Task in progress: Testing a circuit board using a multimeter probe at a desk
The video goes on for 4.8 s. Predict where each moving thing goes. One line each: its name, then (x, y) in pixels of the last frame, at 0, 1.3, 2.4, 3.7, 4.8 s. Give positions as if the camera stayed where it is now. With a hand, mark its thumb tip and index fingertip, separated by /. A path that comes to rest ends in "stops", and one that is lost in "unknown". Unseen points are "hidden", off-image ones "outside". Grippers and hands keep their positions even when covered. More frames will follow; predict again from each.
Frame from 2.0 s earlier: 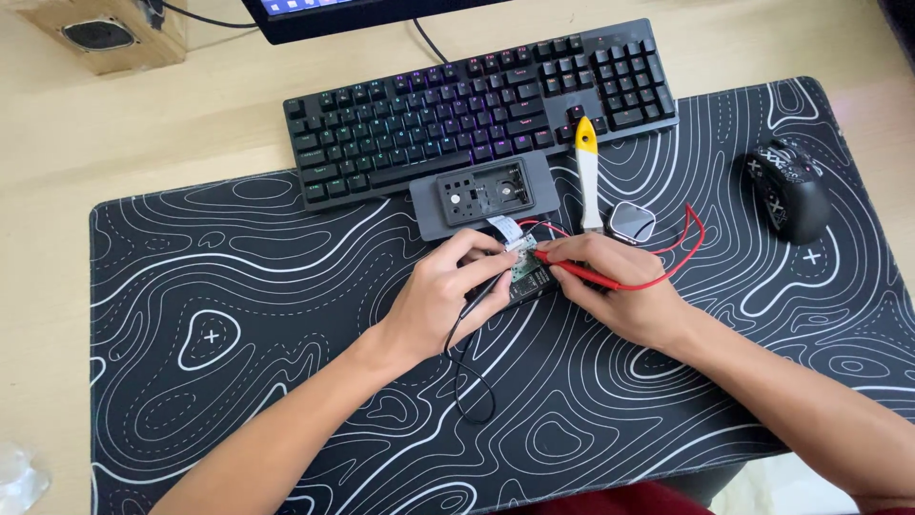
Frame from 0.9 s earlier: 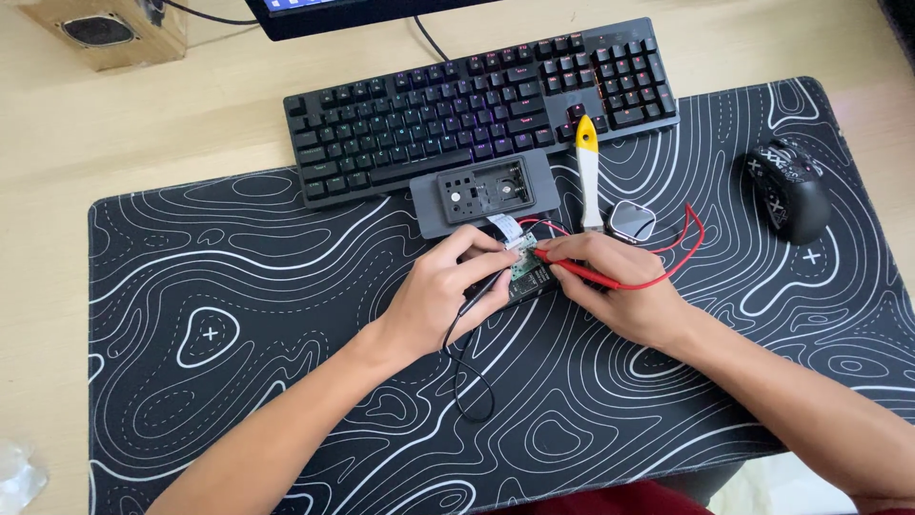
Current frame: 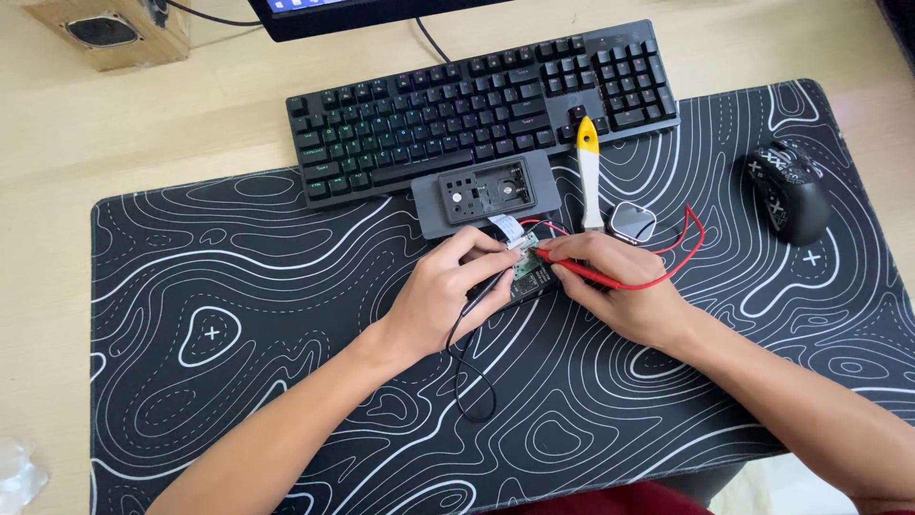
red multimeter probe: (575, 267) (575, 267) (577, 269) (582, 265) (583, 250)

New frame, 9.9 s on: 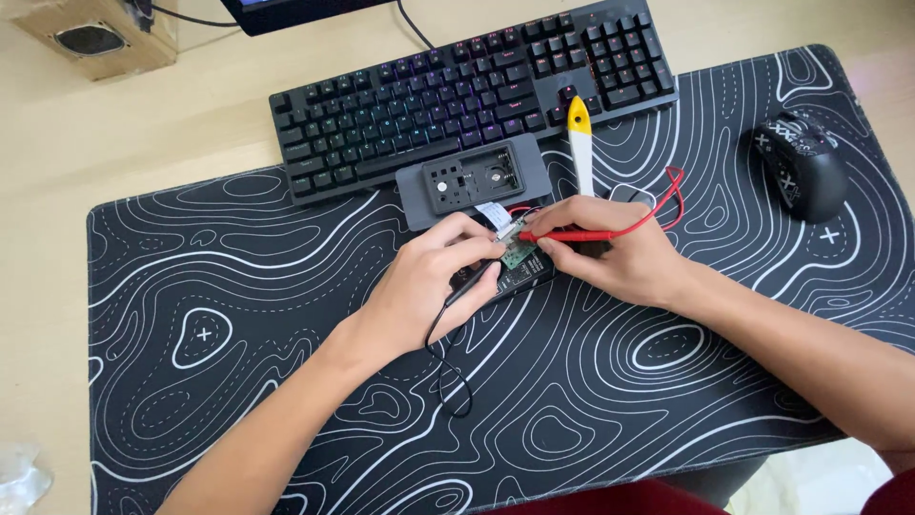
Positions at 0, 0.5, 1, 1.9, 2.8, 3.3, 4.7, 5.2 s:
red multimeter probe: (569, 236) (571, 234) (571, 232) (572, 236) (572, 236) (575, 238) (851, 177) (756, 201)
right hand: (542, 244)/(531, 235) (542, 242)/(532, 232) (543, 241)/(532, 234) (545, 242)/(536, 235) (545, 243)/(536, 237) (547, 242)/(538, 236) (807, 183)/(821, 134) (733, 190)/(754, 189)

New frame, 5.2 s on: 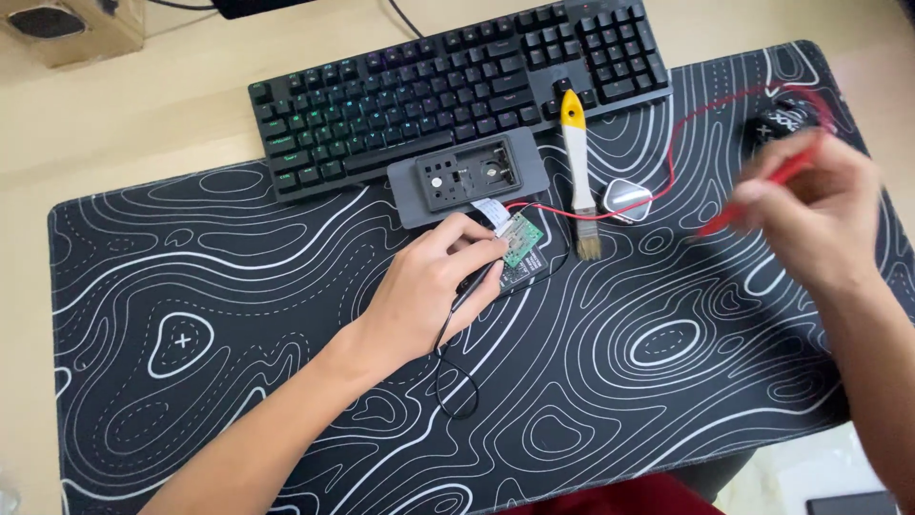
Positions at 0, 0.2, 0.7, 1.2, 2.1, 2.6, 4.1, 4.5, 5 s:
red multimeter probe: (753, 196) (623, 196) (590, 234) (582, 238) (579, 248) (579, 236) (577, 234) (567, 242) (572, 236)
right hand: (731, 186)/(752, 185) (609, 209)/(596, 198) (560, 246)/(555, 233) (552, 250)/(545, 238) (545, 254)/(540, 244) (556, 248)/(547, 233) (549, 243)/(541, 233) (551, 250)/(534, 236) (560, 242)/(543, 232)

